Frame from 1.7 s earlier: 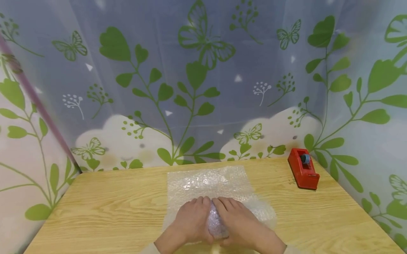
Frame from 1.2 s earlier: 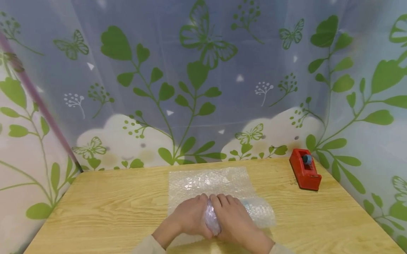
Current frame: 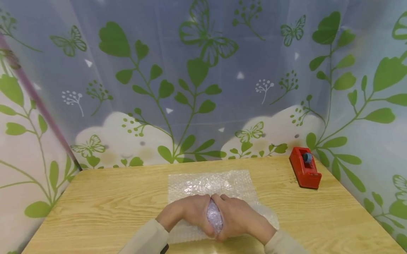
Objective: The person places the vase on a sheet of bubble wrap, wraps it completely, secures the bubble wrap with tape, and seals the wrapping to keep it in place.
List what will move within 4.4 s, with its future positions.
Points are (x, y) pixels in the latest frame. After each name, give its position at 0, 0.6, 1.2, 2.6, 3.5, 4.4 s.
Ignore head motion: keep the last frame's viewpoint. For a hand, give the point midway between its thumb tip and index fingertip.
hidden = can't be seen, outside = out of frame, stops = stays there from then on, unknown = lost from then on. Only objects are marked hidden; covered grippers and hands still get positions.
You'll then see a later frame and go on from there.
left hand: (215, 220) (207, 214) (206, 217) (209, 221) stops
right hand: (212, 215) (211, 216) (211, 219) (212, 226) (209, 222) (210, 211)

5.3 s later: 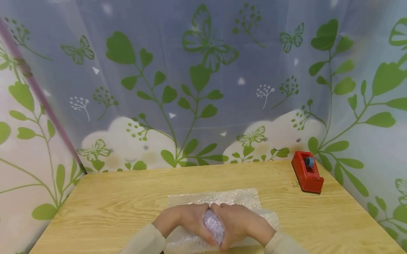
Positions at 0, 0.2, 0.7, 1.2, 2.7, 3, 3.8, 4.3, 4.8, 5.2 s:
left hand: (217, 226) (212, 222) (209, 225) (210, 220) (210, 226) (210, 225) (213, 219) (214, 220) (211, 219) (209, 219)
right hand: (215, 226) (215, 225) (215, 227) (214, 228) (212, 217) (213, 218) (210, 216) (212, 220) (212, 220) (210, 223)

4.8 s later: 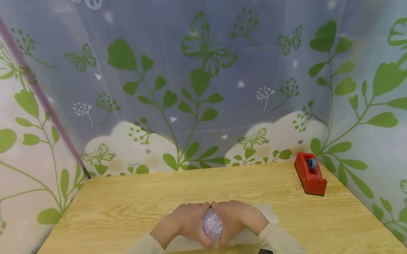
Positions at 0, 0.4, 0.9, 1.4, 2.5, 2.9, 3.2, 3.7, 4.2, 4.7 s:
purple and blue vase: (217, 224) (216, 226) (215, 225) (214, 225) (218, 220) (218, 218) (218, 217) stops
clear bubble wrap sheet: (219, 226) (218, 226) (216, 226) (216, 226) (221, 220) (220, 219) stops
left hand: (213, 222) (212, 222) (212, 223) (210, 219) (211, 217) (211, 216) (212, 216) (210, 213) stops
right hand: (214, 223) (213, 227) (214, 226) (212, 223) (214, 216) (214, 213) (213, 213) stops

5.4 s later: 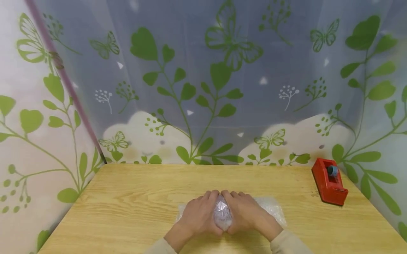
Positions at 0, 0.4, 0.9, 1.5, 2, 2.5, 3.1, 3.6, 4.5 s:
clear bubble wrap sheet: (230, 214) (228, 211) (226, 211) (225, 222) (223, 223) (225, 219) (227, 215) (227, 219) (225, 216)
left hand: (221, 207) (220, 208) (219, 210) (217, 215) (216, 213) (215, 212) (216, 210) (217, 217) (219, 207)
right hand: (223, 207) (221, 209) (221, 213) (221, 221) (219, 218) (219, 207) (219, 208) (219, 216) (218, 213)

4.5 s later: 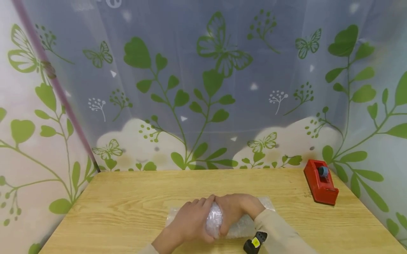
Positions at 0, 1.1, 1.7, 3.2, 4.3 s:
left hand: (214, 212) (216, 220) (216, 215) stops

